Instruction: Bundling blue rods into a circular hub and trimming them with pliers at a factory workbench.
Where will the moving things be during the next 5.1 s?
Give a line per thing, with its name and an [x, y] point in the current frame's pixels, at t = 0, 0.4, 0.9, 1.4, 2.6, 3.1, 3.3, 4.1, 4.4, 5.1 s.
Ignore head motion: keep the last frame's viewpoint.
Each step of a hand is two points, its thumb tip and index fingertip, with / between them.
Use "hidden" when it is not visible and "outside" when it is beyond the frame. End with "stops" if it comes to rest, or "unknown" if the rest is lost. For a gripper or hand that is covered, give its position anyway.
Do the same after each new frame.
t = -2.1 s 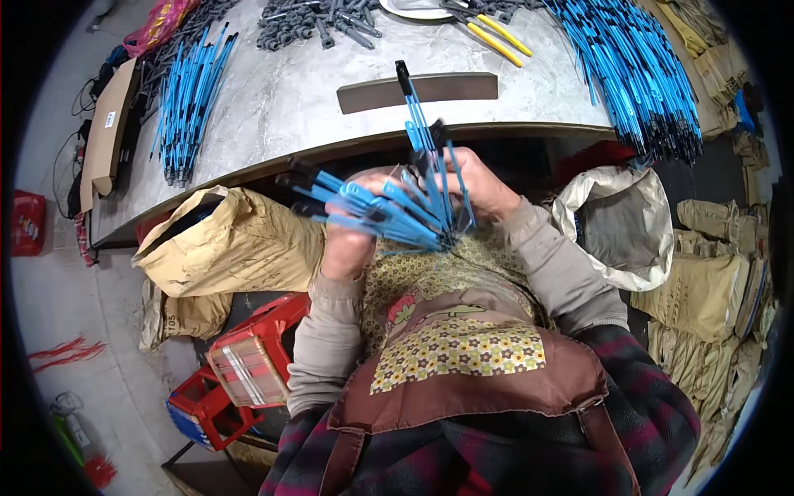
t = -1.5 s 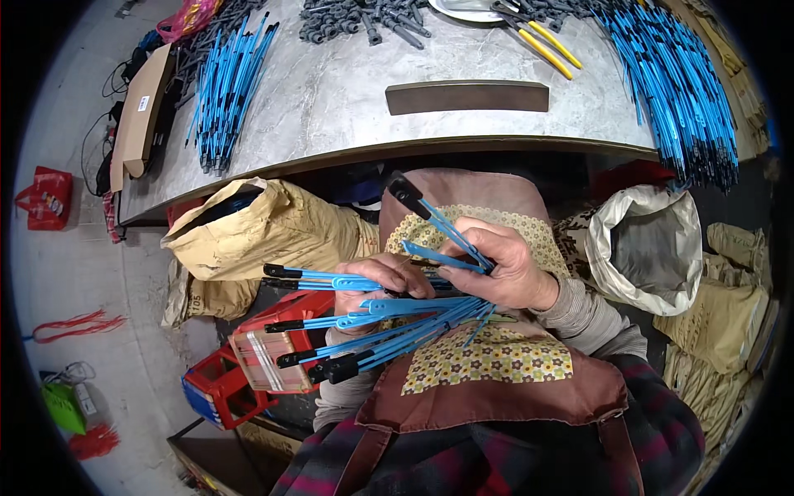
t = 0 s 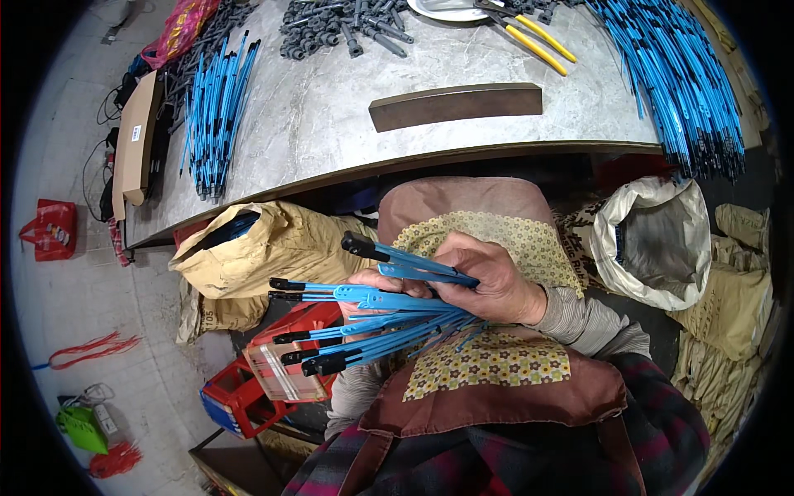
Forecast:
bundle of blue rods with black tips: [395, 310] [395, 310] [443, 312] [511, 303] [510, 316] [514, 301] [511, 299] [507, 299] [507, 298] [513, 290]
left hand: [376, 312]/[391, 285] [372, 295]/[388, 280] [445, 303]/[441, 285] [501, 297]/[495, 276] [492, 307]/[502, 298] [499, 303]/[509, 294] [501, 302]/[509, 287] [500, 299]/[501, 284] [500, 297]/[501, 282] [498, 287]/[500, 273]
right hand: [439, 281]/[434, 279] [438, 280]/[427, 276] [480, 289]/[468, 280] [521, 278]/[520, 280] [521, 306]/[525, 307] [528, 282]/[534, 285] [526, 265]/[531, 269] [520, 266]/[527, 270] [518, 265]/[524, 269] [518, 258]/[524, 259]

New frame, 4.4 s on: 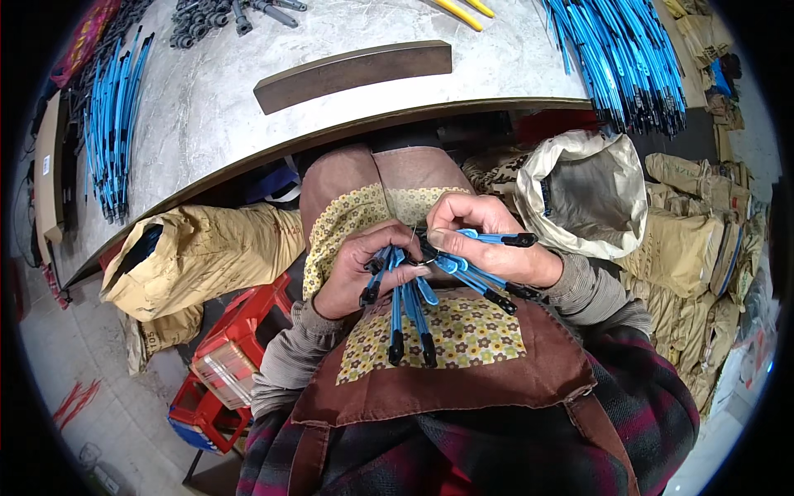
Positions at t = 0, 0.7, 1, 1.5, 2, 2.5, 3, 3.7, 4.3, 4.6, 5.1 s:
bundle of blue rods with black tips: [429, 275] [435, 266] [399, 258] [410, 277] [433, 280] [431, 284] [434, 292] [427, 291] [428, 296] [423, 292] [417, 278]
left hand: [422, 275]/[420, 259] [418, 264]/[419, 248] [391, 258]/[393, 249] [392, 269]/[397, 257] [423, 284]/[424, 270] [421, 281]/[422, 268] [424, 290]/[430, 279] [421, 286]/[424, 273] [418, 295]/[422, 278] [417, 286]/[419, 272] [410, 275]/[413, 265]
right hand: [436, 239]/[444, 242] [436, 232]/[442, 232] [416, 229]/[427, 234] [431, 252]/[427, 250] [427, 247]/[419, 249] [431, 258]/[436, 254] [431, 258]/[440, 250] [432, 261]/[434, 264] [429, 262]/[432, 262] [428, 255]/[428, 255] [424, 243]/[423, 244]

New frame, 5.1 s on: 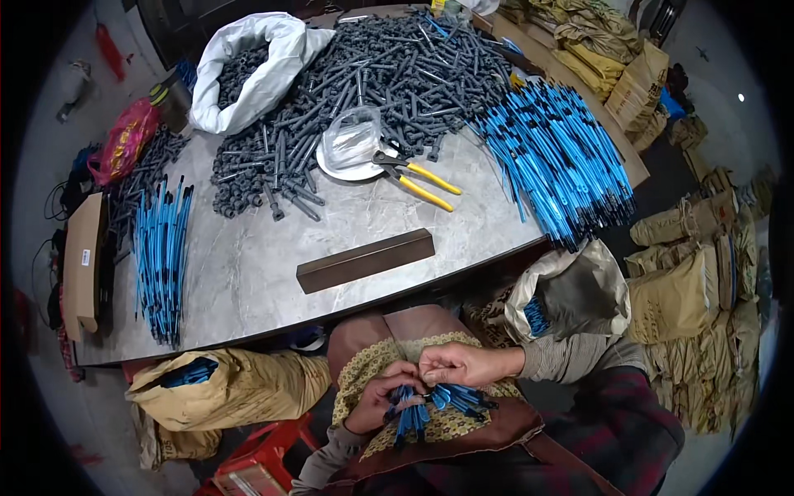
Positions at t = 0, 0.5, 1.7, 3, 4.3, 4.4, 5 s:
left hand: [423, 403]/[424, 395] [418, 391]/[419, 385] [423, 395]/[421, 387] [418, 392]/[405, 379] [423, 392]/[407, 381] [423, 391]/[407, 381] [420, 393]/[414, 374]
right hand: [430, 379]/[430, 380] [433, 160]/[430, 153] [410, 362]/[408, 369] [420, 380]/[409, 377] [425, 379]/[415, 380] [426, 379]/[416, 381] [422, 376]/[425, 373]

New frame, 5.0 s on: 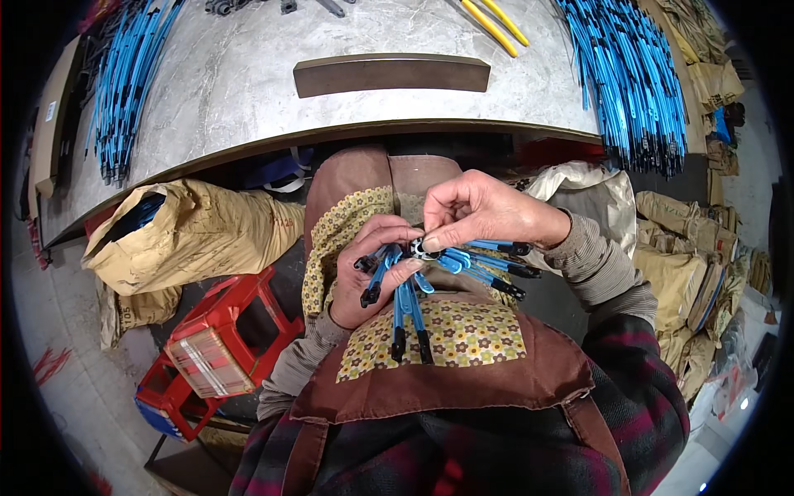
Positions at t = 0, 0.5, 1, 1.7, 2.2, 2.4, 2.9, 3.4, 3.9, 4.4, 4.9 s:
bundle of blue rods with black tips: [424, 269] [420, 273] [403, 255] [391, 251] [392, 251] [391, 250] [392, 249] [394, 251] [402, 253] [394, 261] [402, 263]
grey plastic circular hub: [419, 248] [418, 259] [399, 243] [389, 240] [388, 238] [387, 238] [387, 238] [391, 241] [394, 251] [390, 254] [399, 258]
left hand: [418, 265]/[416, 238] [414, 277]/[421, 252] [400, 261]/[394, 233] [391, 257]/[382, 231] [391, 256]/[380, 229] [392, 255]/[381, 228] [391, 256]/[380, 229] [394, 258]/[384, 233] [398, 265]/[390, 241] [394, 267]/[389, 245] [399, 274]/[396, 250]
right hand: [431, 242]/[436, 239] [429, 230]/[438, 228] [446, 255]/[452, 243] [412, 252]/[423, 233] [419, 245]/[428, 230] [420, 245]/[428, 231] [421, 245]/[429, 235] [421, 253]/[425, 231] [457, 245]/[447, 223] [422, 231]/[410, 226] [441, 228]/[436, 220]

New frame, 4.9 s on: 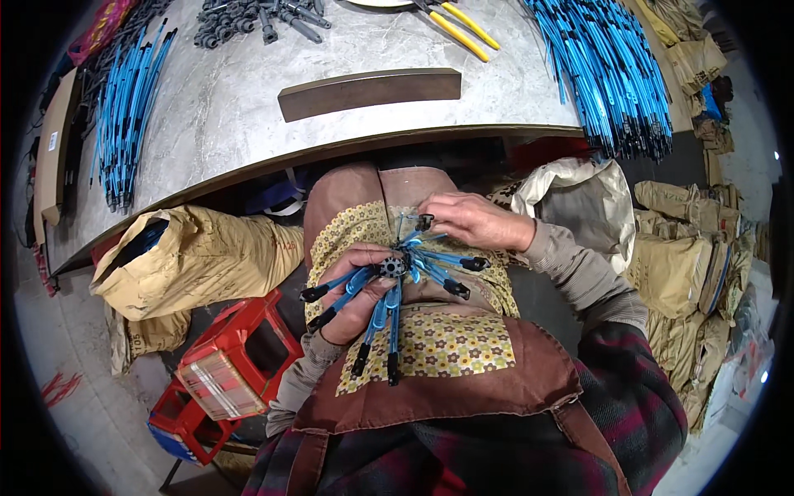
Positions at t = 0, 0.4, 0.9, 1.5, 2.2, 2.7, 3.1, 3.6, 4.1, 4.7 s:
bundle of blue rods with black tips: [397, 273] [394, 283] [391, 273] [383, 263] [393, 266] [394, 261] [398, 259] [399, 257] stops
grey plastic circular hub: [392, 267] [390, 274] [382, 266] [377, 254] [391, 258] [389, 253] [394, 253] [397, 250] stops
left hand: [394, 282]/[389, 259] [392, 289]/[387, 266] [383, 281]/[378, 257] [381, 270]/[374, 246] [395, 276]/[386, 249] [392, 270]/[382, 247] [398, 272]/[387, 246] [400, 267]/[388, 241] [405, 268]/[396, 241] [406, 268]/[398, 245]
right hand: [433, 236]/[429, 229] [421, 246]/[420, 243] [542, 191]/[533, 178] [553, 235]/[542, 217] [416, 281]/[409, 256] [413, 263]/[412, 250] [409, 261]/[410, 253] [412, 254]/[407, 240] [416, 258]/[409, 235] [419, 259]/[413, 243]

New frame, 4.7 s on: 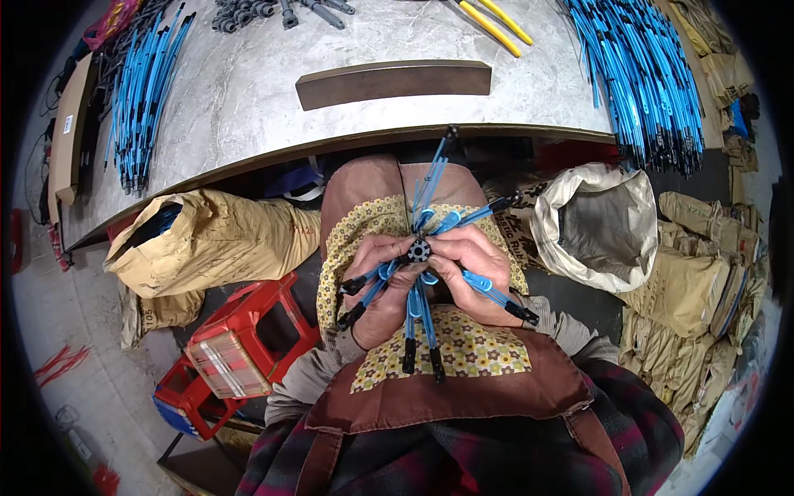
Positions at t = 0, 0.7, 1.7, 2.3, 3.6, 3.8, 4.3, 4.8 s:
bundle of blue rods with black tips: [421, 258] [437, 262] [424, 211] [418, 231] [410, 219] [407, 219] [400, 223] [391, 228]
grey plastic circular hub: [419, 250] [442, 251] [444, 204] [433, 227] [422, 231] [422, 229] [403, 221] [392, 222]
left hand: [421, 269]/[414, 244] [435, 266]/[413, 217] [410, 275]/[393, 249] [410, 251]/[393, 236] [408, 241]/[397, 231] [418, 241]/[403, 225] [416, 235]/[391, 204] [407, 234]/[384, 204]
right hand: [434, 260]/[430, 243] [445, 270]/[439, 244] [432, 225]/[449, 186] [416, 251]/[427, 221] [418, 249]/[426, 216] [417, 246]/[426, 211] [388, 270]/[416, 212] [380, 293]/[404, 212]

